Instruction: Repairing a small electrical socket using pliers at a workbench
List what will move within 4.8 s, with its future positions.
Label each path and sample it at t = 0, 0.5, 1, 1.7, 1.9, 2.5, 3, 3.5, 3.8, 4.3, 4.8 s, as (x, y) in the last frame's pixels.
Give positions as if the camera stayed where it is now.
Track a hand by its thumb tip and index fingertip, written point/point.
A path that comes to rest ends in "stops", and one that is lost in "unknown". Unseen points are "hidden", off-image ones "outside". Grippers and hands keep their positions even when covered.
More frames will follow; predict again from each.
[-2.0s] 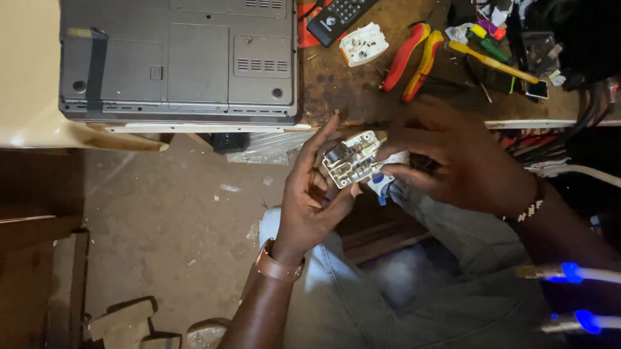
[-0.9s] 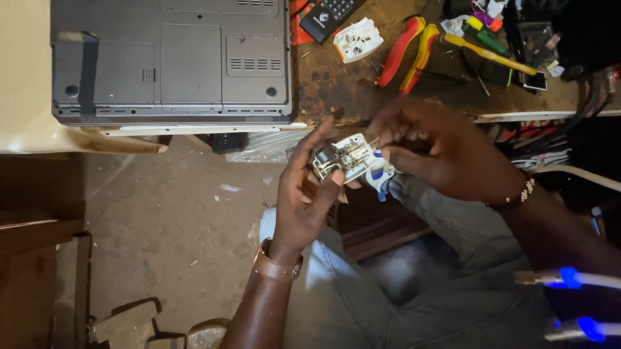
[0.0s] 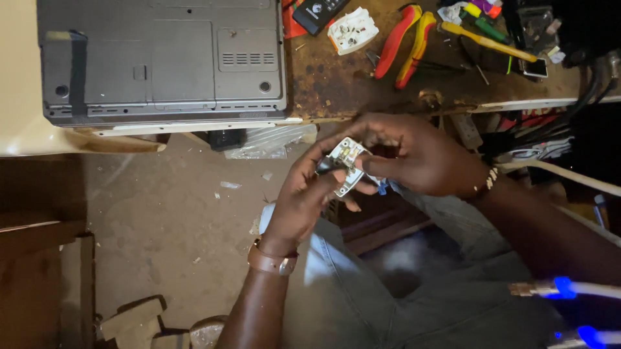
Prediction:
white socket body with black knob: (344, 167) (345, 162) (340, 153) (331, 160) (324, 156) (329, 154) (330, 162) (326, 164) (327, 158) stops
left hand: (345, 171)/(349, 135) (337, 163)/(346, 131) (339, 172)/(349, 154) (334, 180)/(334, 157) (324, 176)/(335, 155) (324, 168)/(338, 146) (333, 182)/(333, 150) (311, 173)/(323, 136) (342, 180)/(316, 113) (323, 174)/(319, 127) (322, 169)/(319, 131)
right hand: (352, 162)/(333, 143) (359, 156)/(346, 138) (368, 146)/(352, 127) (364, 158)/(345, 131) (358, 156)/(352, 118) (358, 169)/(348, 149) (355, 181)/(340, 161) (339, 175)/(343, 173) (339, 170)/(338, 163) (338, 175)/(326, 162) (414, 88)/(409, 82)

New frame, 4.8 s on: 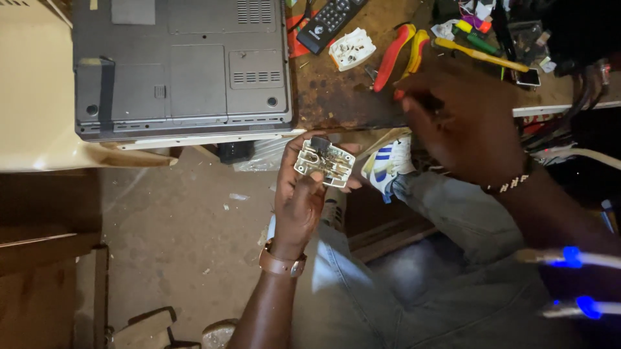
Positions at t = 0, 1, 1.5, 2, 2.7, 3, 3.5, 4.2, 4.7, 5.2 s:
white socket body with black knob: (324, 163) (342, 165) (344, 166) (347, 170) (346, 171) (351, 174) (350, 175) (346, 173) (335, 161) (332, 163)
small black screwdriver: (468, 73) (468, 73) (435, 119) (387, 184) (379, 171) (382, 174) (373, 181) (365, 165) (385, 141) (361, 197)
left hand: (323, 172)/(321, 139) (343, 173)/(338, 145) (346, 176)/(337, 146) (352, 183)/(345, 146) (349, 181)/(343, 145) (354, 184)/(348, 147) (352, 186)/(350, 148) (349, 187)/(344, 147) (320, 179)/(327, 139) (322, 192)/(326, 133)
right hand: (404, 97)/(401, 92) (536, 47)/(518, 29) (457, 50)/(476, 61) (381, 193)/(373, 178) (377, 186)/(370, 170) (382, 186)/(374, 170) (371, 196)/(371, 176) (362, 176)/(379, 163) (389, 148)/(361, 120) (340, 192)/(343, 167)

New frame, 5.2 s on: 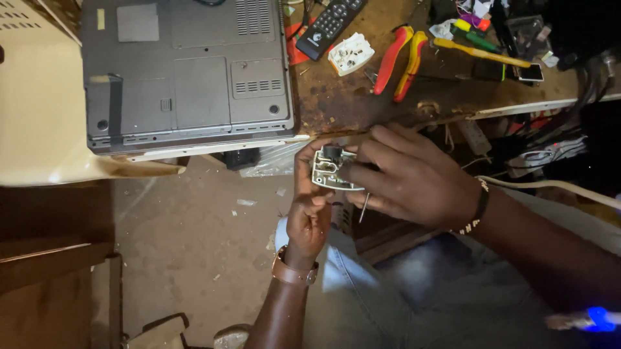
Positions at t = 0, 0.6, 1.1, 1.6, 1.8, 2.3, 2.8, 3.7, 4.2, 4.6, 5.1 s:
white socket body with black knob: (336, 169) (346, 166) (346, 170) (348, 166) (345, 164) (349, 163) (346, 161) (343, 166) (346, 169) (346, 171) (342, 175)
small black screwdriver: (367, 201) (382, 197) (383, 196) (391, 197) (387, 199) (388, 182) (382, 190) (386, 199) (393, 189) (395, 190) (400, 188)
brass contact strip: hidden hidden hidden hidden hidden (354, 174) (352, 174) (354, 175) (356, 176) (352, 179) (367, 178)
left hand: (327, 198)/(329, 139) (346, 183)/(333, 128) (338, 183)/(335, 135) (351, 187)/(341, 132) (349, 186)/(338, 131) (351, 186)/(333, 131) (351, 182)/(337, 133) (344, 186)/(333, 131) (346, 194)/(336, 134) (341, 187)/(337, 135) (346, 186)/(333, 137)
right hand: (345, 197)/(348, 172) (355, 194)/(351, 165) (361, 194)/(354, 174) (360, 182)/(361, 174) (362, 185)/(356, 172) (366, 182)/(357, 161) (377, 162)/(361, 161) (383, 165)/(349, 173) (366, 192)/(352, 165) (394, 171)/(371, 165) (373, 188)/(369, 176)

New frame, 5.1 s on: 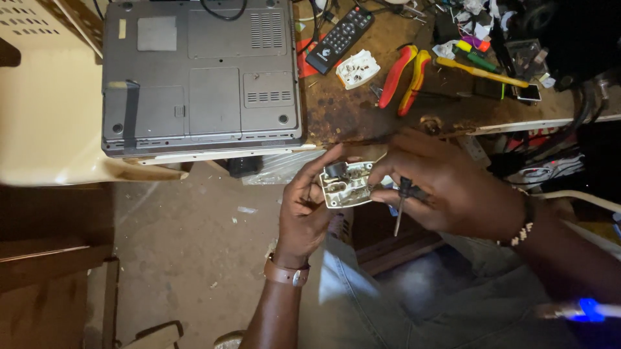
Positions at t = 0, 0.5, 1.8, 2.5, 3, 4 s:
white socket body with black knob: (346, 184) (349, 188) (328, 162) (226, 81) stops
small black screwdriver: (403, 199) (398, 213) (433, 174) (429, 138) (396, 140) (398, 199)
brass contact strip: (371, 188) (367, 193) hidden (383, 161) (364, 170) (347, 176)
left hand: (350, 195)/(339, 148) (352, 202)/(350, 151) (344, 182)/(312, 137) (319, 158)/(292, 127) (365, 179)/(358, 165) (340, 176)/(350, 175)
right hand: (376, 198)/(373, 186) (365, 205)/(367, 187) (387, 162)/(394, 161) (394, 148)/(392, 147) (368, 151)/(366, 158) (368, 188)/(372, 176)

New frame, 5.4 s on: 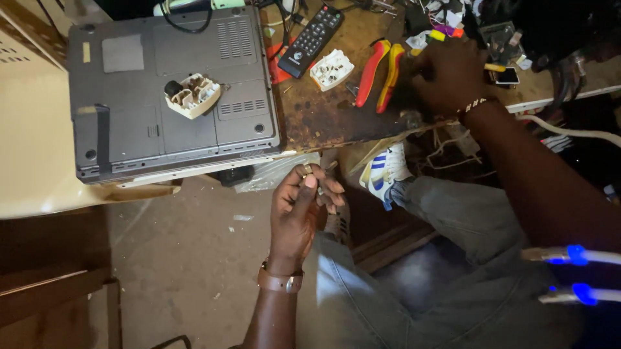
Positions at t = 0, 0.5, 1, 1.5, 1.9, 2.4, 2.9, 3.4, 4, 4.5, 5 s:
red and yellow pliers: (384, 63) (400, 51) (456, 30) (349, 156) (324, 177) (326, 176) (314, 198) (294, 205) (300, 199) (320, 197) (320, 198)
brass contact strip: (313, 180) (311, 178) (298, 178) (278, 177) (259, 171) (257, 171) (241, 181) (225, 181) (251, 157) (298, 153) (302, 150)
left hand: (311, 178)/(323, 177) (308, 177)/(320, 178) (293, 176)/(307, 173) (270, 176)/(280, 170) (253, 176)/(259, 164) (250, 177)/(255, 160) (303, 187)/(317, 157) (288, 175)/(304, 193) (336, 188)/(330, 185) (357, 191)/(355, 207) (351, 189)/(343, 196)
right hand: (419, 81)/(420, 71) (406, 60)/(413, 79) (480, 37)/(449, 46) (369, 189)/(354, 182) (347, 210)/(333, 199) (344, 204)/(337, 199) (334, 220)/(326, 216) (325, 244)/(313, 227) (309, 247)/(316, 230) (428, 78)/(426, 62) (381, 154)/(370, 133)

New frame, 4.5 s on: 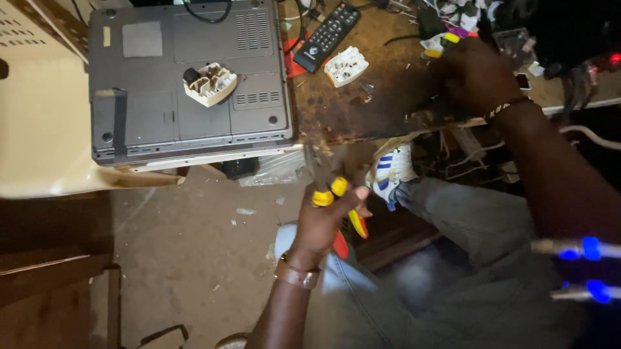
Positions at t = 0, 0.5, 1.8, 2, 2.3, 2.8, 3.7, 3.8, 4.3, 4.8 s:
red and yellow pliers: (331, 195) (331, 196) (336, 183) (336, 184) (333, 180) (330, 177) stops
small black screwdriver: hidden (396, 141) (362, 129) (360, 128) (360, 126) (359, 122) (356, 123) (353, 124) (366, 126) (366, 131)
brass contact strip: (310, 150) (314, 147) (338, 129) (337, 129) (339, 127) (342, 124) (341, 123) (342, 124) (348, 123) (354, 133)
left hand: (367, 191)/(364, 207) (360, 188)/(351, 195) (361, 175)/(357, 186) (360, 174)/(356, 187) (359, 171)/(356, 184) (357, 174)/(351, 181) (356, 178)/(350, 180) (355, 180)/(351, 181) (348, 179)/(351, 182) (341, 180)/(343, 179)
right hand: (440, 84)/(439, 68) (395, 155)/(385, 134) (374, 133)/(359, 119) (379, 134)/(364, 127) (381, 132)/(371, 124) (381, 127)/(366, 121) (364, 126)/(363, 118) (360, 125)/(342, 108) (379, 129)/(379, 127) (376, 126)/(395, 141)

